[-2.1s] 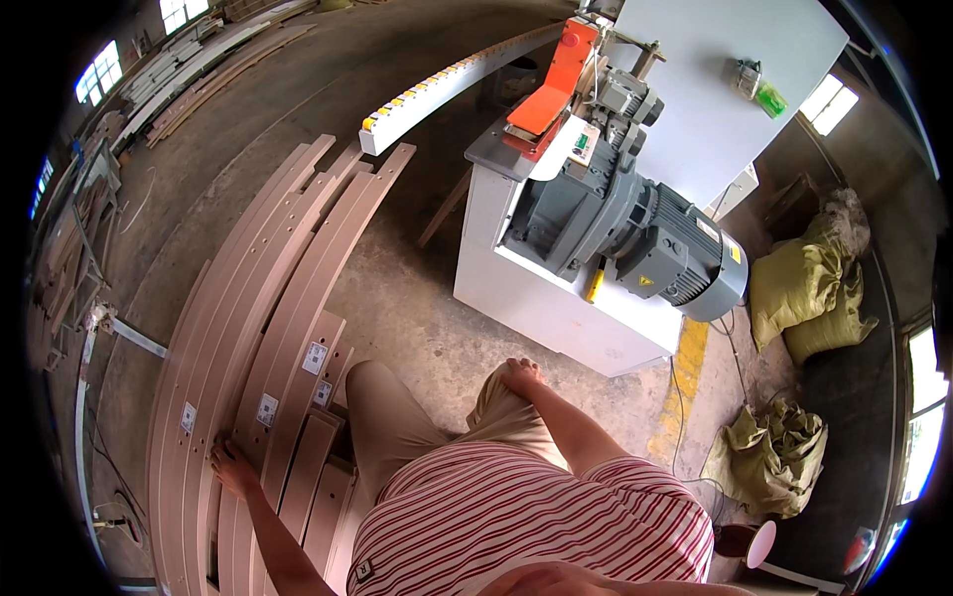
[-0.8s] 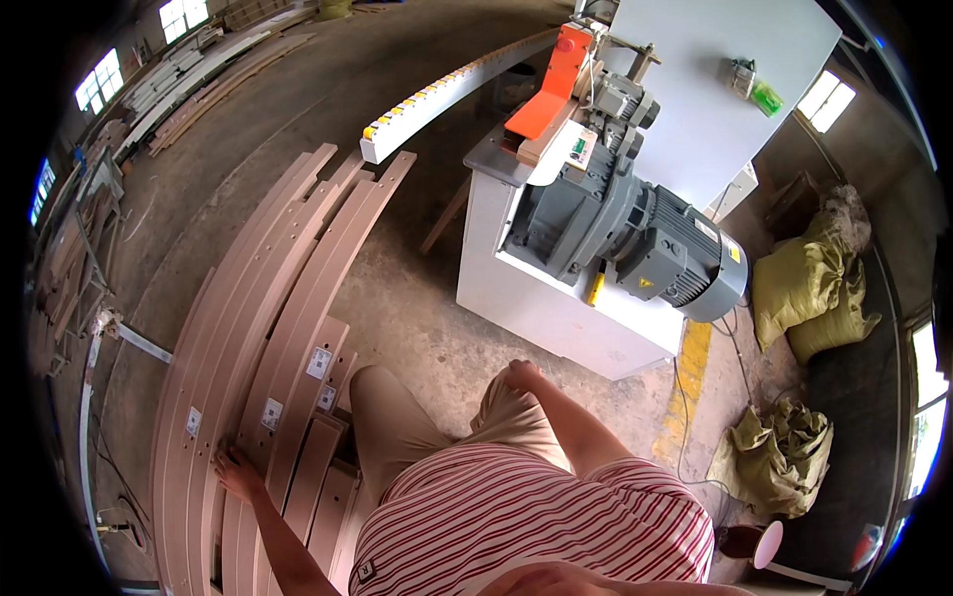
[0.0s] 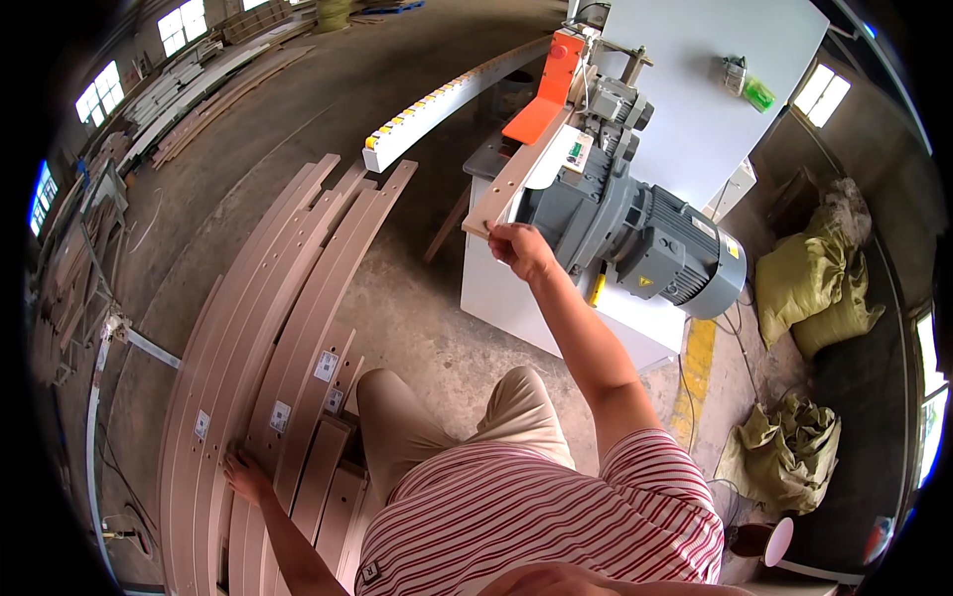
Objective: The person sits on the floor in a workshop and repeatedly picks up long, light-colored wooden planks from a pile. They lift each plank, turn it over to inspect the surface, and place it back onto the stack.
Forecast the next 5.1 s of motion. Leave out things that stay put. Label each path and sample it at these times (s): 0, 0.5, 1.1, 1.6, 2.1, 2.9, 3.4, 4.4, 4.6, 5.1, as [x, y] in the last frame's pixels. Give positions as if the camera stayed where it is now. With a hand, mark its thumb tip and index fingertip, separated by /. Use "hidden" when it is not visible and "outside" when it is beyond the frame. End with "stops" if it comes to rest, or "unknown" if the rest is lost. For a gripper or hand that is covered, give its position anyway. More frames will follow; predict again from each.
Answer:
long light-colored wooden plank with holes and labels: [514, 173] [498, 203] [473, 262] [464, 279] [442, 308] [421, 331] [402, 357] [384, 368] [355, 396] [354, 418]
left hand: [240, 453]/[229, 453] [271, 434]/[261, 428] [370, 412]/[357, 384] [377, 451]/[336, 403] [373, 454]/[326, 408] [372, 446]/[327, 403] [373, 447]/[329, 402] [347, 477]/[314, 436] [316, 523]/[285, 484] [342, 545]/[372, 543]
right hand: [489, 222]/[490, 230] [490, 211]/[482, 229] [452, 282]/[446, 298] [439, 296]/[426, 322] [468, 250]/[454, 265] [452, 282]/[445, 300] [416, 337]/[419, 360] [433, 302]/[423, 314] [415, 296]/[401, 301] [380, 311]/[377, 316]

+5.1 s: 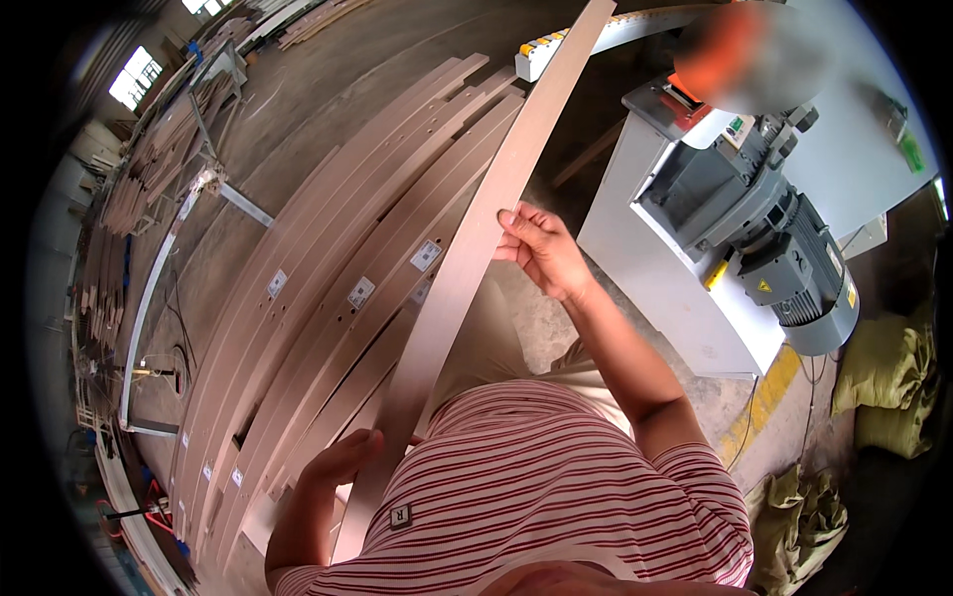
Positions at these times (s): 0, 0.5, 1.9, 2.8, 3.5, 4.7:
long light-colored wooden plank with holes and labels: [441, 316] [431, 325] [289, 355] [300, 335] [341, 247] [341, 247]
left hand: [375, 437]/[406, 443] [354, 401]/[399, 428] [294, 343]/[269, 333] [282, 347]/[264, 336] [401, 370]/[399, 349] [431, 366]/[434, 324]
right hand: [503, 214]/[498, 219] [515, 216]/[502, 215] [542, 276]/[534, 281] [595, 330]/[597, 320] [594, 334]/[595, 328] [596, 334]/[597, 329]

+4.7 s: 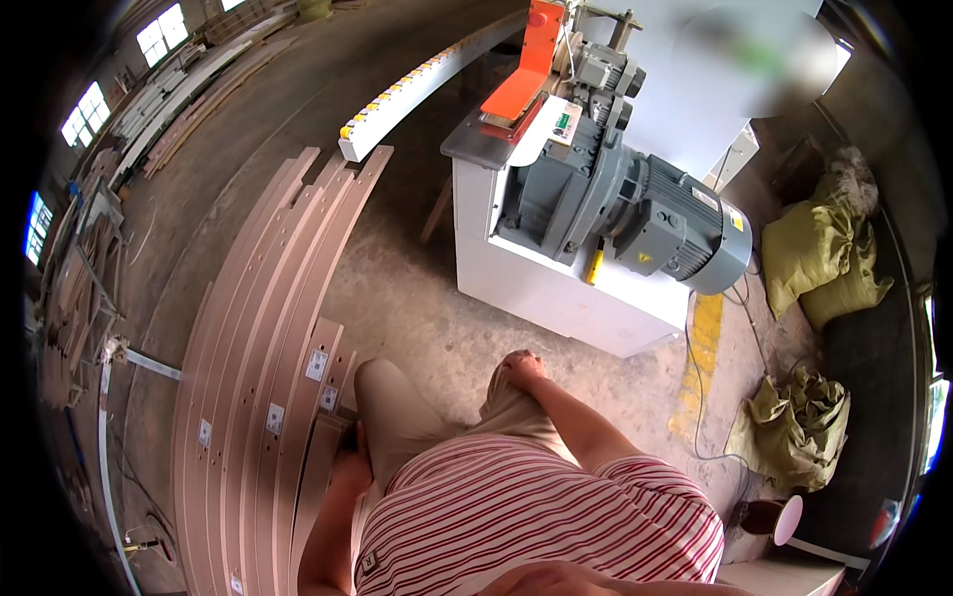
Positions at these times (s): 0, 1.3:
left hand: [368, 461]/[353, 423] [400, 440]/[393, 418]
right hand: [505, 370]/[504, 365] [503, 186]/[494, 195]

